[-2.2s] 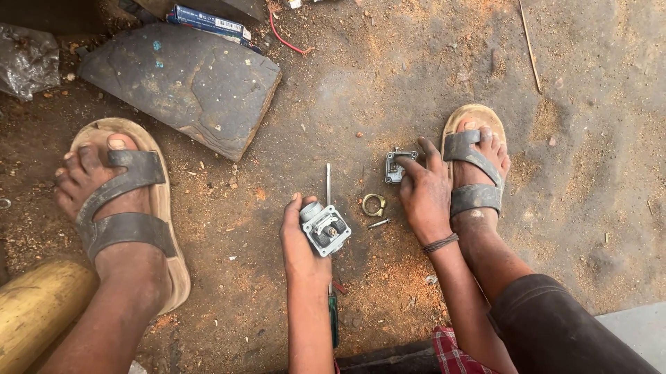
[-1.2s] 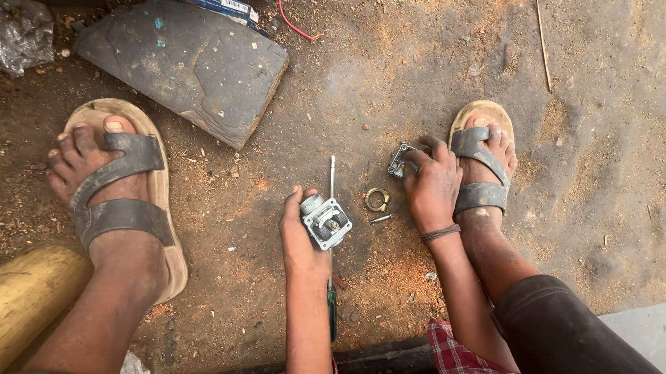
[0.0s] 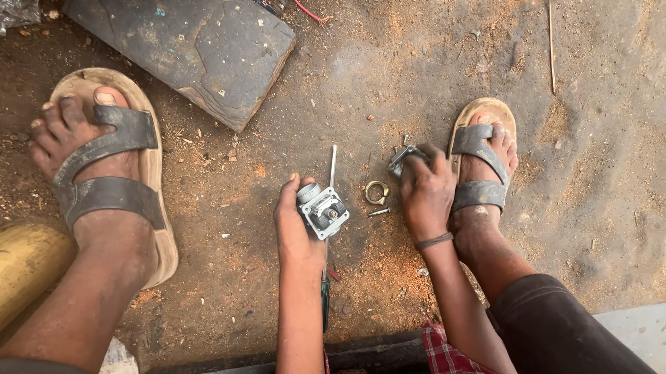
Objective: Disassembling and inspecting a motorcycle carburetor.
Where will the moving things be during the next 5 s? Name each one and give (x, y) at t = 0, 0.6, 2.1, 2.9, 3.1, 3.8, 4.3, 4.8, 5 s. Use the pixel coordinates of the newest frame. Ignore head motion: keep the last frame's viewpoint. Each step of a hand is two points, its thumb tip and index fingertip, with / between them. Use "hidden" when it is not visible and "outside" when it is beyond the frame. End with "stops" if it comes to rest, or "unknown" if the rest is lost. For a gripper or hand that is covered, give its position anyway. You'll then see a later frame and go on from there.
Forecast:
silver carburetor body: (324, 211) (321, 211) (315, 209) (334, 212) (340, 212) (349, 215) stops
small brass jet: hidden hidden hidden (348, 224) (349, 222) (358, 222) (362, 220) stops
left hand: (292, 178)/(308, 182) (287, 177)/(304, 181) (280, 174)/(298, 180) (313, 170)/(325, 181) (322, 171)/(330, 184) (329, 174)/(339, 183) (314, 181)/(333, 187) stops
right hand: (407, 168)/(407, 160) (409, 179)/(414, 172) (408, 177)/(412, 166) (356, 235)/(357, 222) (357, 235)/(359, 223) (365, 237)/(367, 223) (367, 231)/(376, 226) (373, 233)/(377, 220) (373, 233)/(379, 219)

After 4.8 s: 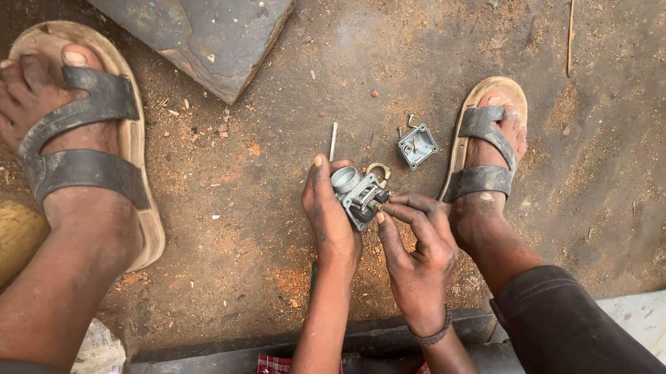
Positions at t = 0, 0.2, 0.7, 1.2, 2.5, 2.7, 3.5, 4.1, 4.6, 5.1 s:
silver carburetor body: (360, 197) (361, 197) (360, 195) (358, 185) (382, 206) (379, 208) (339, 186) (336, 187) (324, 176) (297, 143)
small brass jet: (376, 207) (377, 206) (375, 202) (386, 191) (434, 228) (425, 228) (346, 191) (372, 197) hidden hidden
left hand: (315, 162)/(344, 168) (315, 161)/(344, 167) (324, 158)/(345, 165) (323, 145)/(346, 153) (362, 163)/(375, 172) (362, 165)/(373, 175) (297, 149)/(319, 157) (314, 143)/(325, 154) (309, 137)/(317, 150) (260, 106)/(285, 112)
right hand: (383, 221)/(389, 206) (384, 221)/(391, 206) (378, 216)/(386, 208) (392, 207)/(399, 192) (436, 244)/(445, 232) (428, 242)/(435, 232) (379, 213)/(382, 207) (380, 215)/(386, 193) (356, 200)/(367, 185) unknown

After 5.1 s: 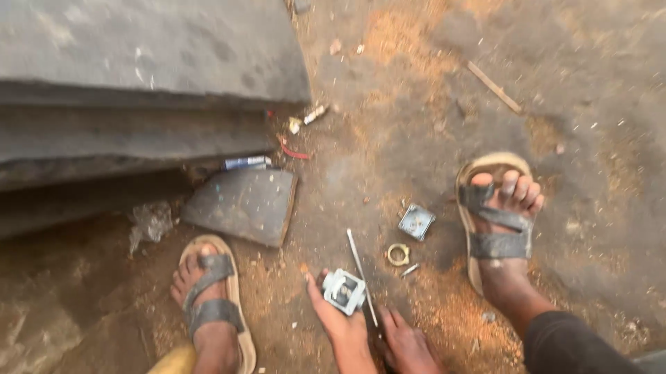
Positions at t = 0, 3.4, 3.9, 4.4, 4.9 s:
silver carburetor body: (343, 291) (347, 287) (343, 286) (341, 289) (333, 278)
long green-handled screwdriver: hidden hidden (420, 369) (416, 366) (399, 361)
left hand: (311, 281)/(329, 275) (355, 274)/(350, 261) (356, 275)/(348, 263) (353, 278)/(346, 266) (347, 272)/(329, 259)

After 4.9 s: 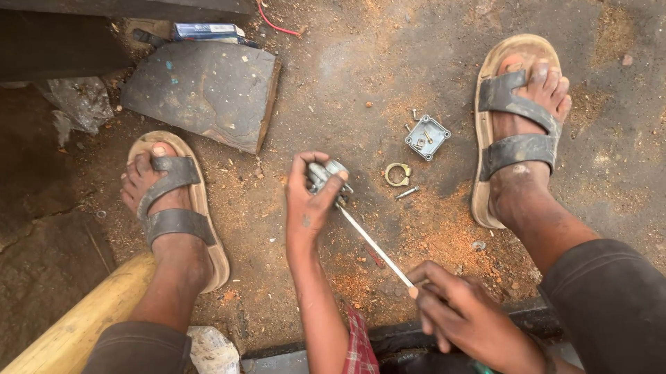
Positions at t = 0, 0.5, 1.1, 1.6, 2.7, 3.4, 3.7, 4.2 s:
silver carburetor body: (328, 180) (330, 166) (284, 141) (308, 134) (310, 133) (310, 137) stops
long green-handled screwdriver: (408, 285) (405, 272) (386, 268) (363, 273) (360, 270) (373, 271) (375, 270) (378, 258)
small brass jet: hidden hidden (282, 164) (308, 157) (310, 156) (318, 163) (321, 163) hidden
left hand: (346, 174)/(325, 157) (335, 153)/(323, 145) (250, 142)/(259, 121) (282, 128)/(267, 114) (280, 128)/(276, 121) (295, 132)/(281, 123) (307, 131)/(290, 121) (308, 129)/(293, 123)
right hand: (416, 298)/(406, 287) (403, 284)/(393, 251) (383, 290)/(378, 229) (363, 292)/(354, 244) (360, 286)/(354, 239) (382, 272)/(363, 244) (378, 266)/(361, 234) (378, 270)/(368, 225)

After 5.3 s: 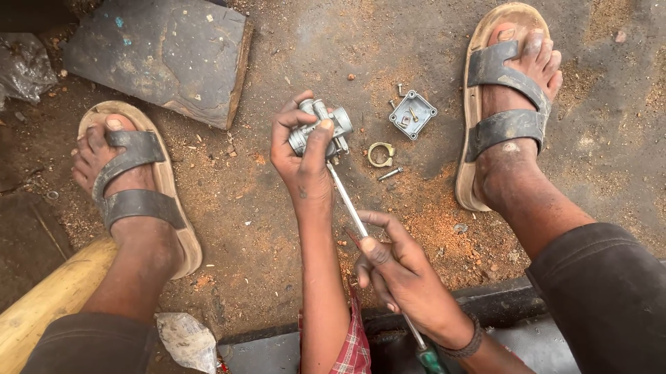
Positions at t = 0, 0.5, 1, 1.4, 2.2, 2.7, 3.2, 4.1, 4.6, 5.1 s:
silver carburetor body: (322, 129) (329, 139) (336, 144) (340, 150) (306, 143) (310, 139) (313, 138) (307, 135) stops
long green-handled screwdriver: (379, 265) (387, 265) (393, 271) (428, 278) (388, 267) (385, 266) (384, 264) (383, 261) (382, 267) (379, 274)
left hand: (325, 124)/(313, 120) (334, 133)/(323, 131) (340, 141)/(330, 137) (330, 142)/(320, 137) (283, 138)/(289, 125) (278, 132)/(282, 120) (287, 127)/(282, 120) (294, 122)/(284, 118) (294, 127)/(287, 123) (288, 130)/(281, 127)
right hand: (369, 241)/(358, 221) (371, 235)/(358, 224) (392, 265)/(379, 233) (429, 287)/(415, 254) (419, 343)/(415, 296) (415, 341)/(410, 291) (417, 339)/(411, 290) (423, 347)/(415, 296) (421, 350)/(416, 304) (427, 353)/(407, 307)

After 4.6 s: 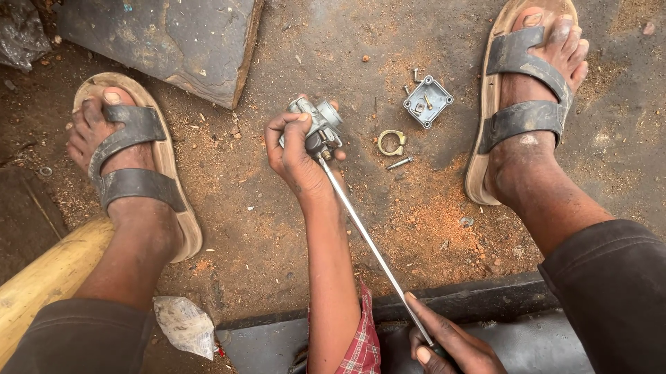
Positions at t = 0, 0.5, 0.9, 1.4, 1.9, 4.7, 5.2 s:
silver carburetor body: (315, 126) (315, 126) (319, 136) (322, 137) (324, 134) (350, 126) (353, 128)
long green-handled screwdriver: (383, 263) (380, 270) (385, 273) (392, 276) (394, 274) hidden hidden
small brass jet: (326, 154) (320, 155) (325, 163) (329, 161) (332, 159) (364, 157) (367, 158)
left hand: (302, 116)/(294, 111) (296, 119)/(287, 115) (300, 129)/(294, 126) (305, 127)/(301, 126) (307, 125)/(302, 124) (341, 122)/(331, 116) (348, 123)/(342, 119)
right hand: (420, 348)/(416, 301) (426, 351)/(407, 304) (436, 343)/(415, 306) (431, 351)/(418, 304) (436, 351)/(422, 305) unknown

